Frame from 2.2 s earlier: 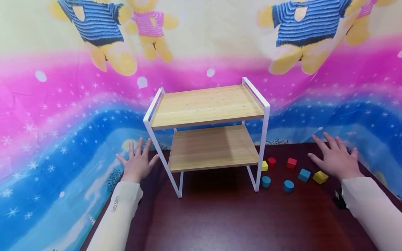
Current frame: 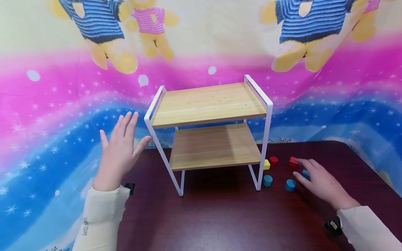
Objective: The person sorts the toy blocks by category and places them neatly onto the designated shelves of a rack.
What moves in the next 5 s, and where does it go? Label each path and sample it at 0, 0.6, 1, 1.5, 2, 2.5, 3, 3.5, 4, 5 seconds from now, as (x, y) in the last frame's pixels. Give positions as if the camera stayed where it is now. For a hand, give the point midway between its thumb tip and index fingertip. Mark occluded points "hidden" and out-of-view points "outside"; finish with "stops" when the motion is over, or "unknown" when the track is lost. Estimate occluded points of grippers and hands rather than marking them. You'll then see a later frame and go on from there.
left hand: (146, 126) (150, 119) (154, 117) (158, 117) (159, 117) unknown
right hand: (297, 167) (296, 171) (297, 172) (295, 178) (292, 184) (291, 186) (292, 186) (291, 186) (290, 184) (289, 182)

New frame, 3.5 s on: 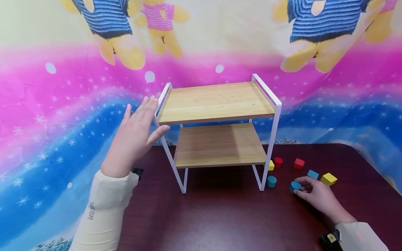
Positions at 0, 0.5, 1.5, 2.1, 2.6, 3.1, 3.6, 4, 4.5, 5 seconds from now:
blue cylinder block: (295, 187) (294, 186) (293, 184) (294, 182) (291, 179) (289, 175) (288, 172) (286, 169) (283, 167) (281, 170)
right hand: (297, 188) (296, 186) (295, 184) (294, 182) (292, 179) (290, 175) (289, 172) (287, 169) (285, 167) (282, 169)

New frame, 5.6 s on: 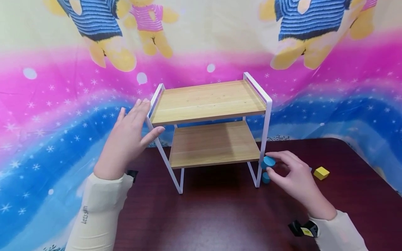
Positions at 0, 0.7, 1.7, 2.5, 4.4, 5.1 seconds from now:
blue cylinder block: (268, 163) (259, 161) (246, 154) (234, 150) (207, 149) (195, 152)
right hand: (270, 163) (260, 160) (247, 153) (235, 150) (207, 149) (195, 152)

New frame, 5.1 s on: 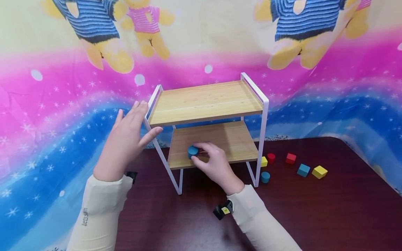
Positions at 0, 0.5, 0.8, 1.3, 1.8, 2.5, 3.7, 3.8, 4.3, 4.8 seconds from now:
blue cylinder block: (193, 153) (185, 155) (183, 157) (179, 158) (176, 158) stops
right hand: (193, 153) (186, 155) (183, 157) (178, 157) (176, 157) (175, 159) (178, 160) (179, 159) (185, 162) (196, 165)

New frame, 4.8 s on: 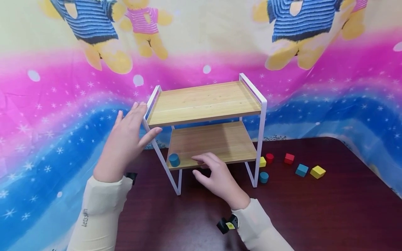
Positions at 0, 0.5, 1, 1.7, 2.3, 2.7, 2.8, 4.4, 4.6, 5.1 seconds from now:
right hand: (195, 166) (206, 167) (222, 165) (244, 159) (260, 153) (273, 149) (274, 149) (268, 164) (267, 166) (266, 171)

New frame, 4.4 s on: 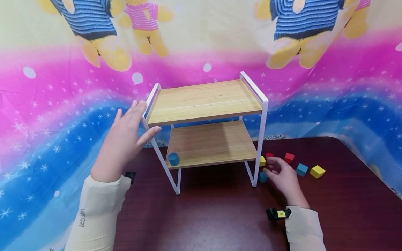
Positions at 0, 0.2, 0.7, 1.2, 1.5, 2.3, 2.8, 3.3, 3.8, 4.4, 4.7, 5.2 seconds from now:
blue cylinder block: (263, 177) (263, 177) (263, 177) (263, 177) (263, 177) (263, 175) (263, 174) (263, 173) (264, 170) (267, 167) (269, 165) (270, 165)
right hand: (268, 164) (268, 166) (266, 171) (265, 174) (265, 174) (265, 173) (265, 172) (265, 171) (265, 168) (267, 164) stops

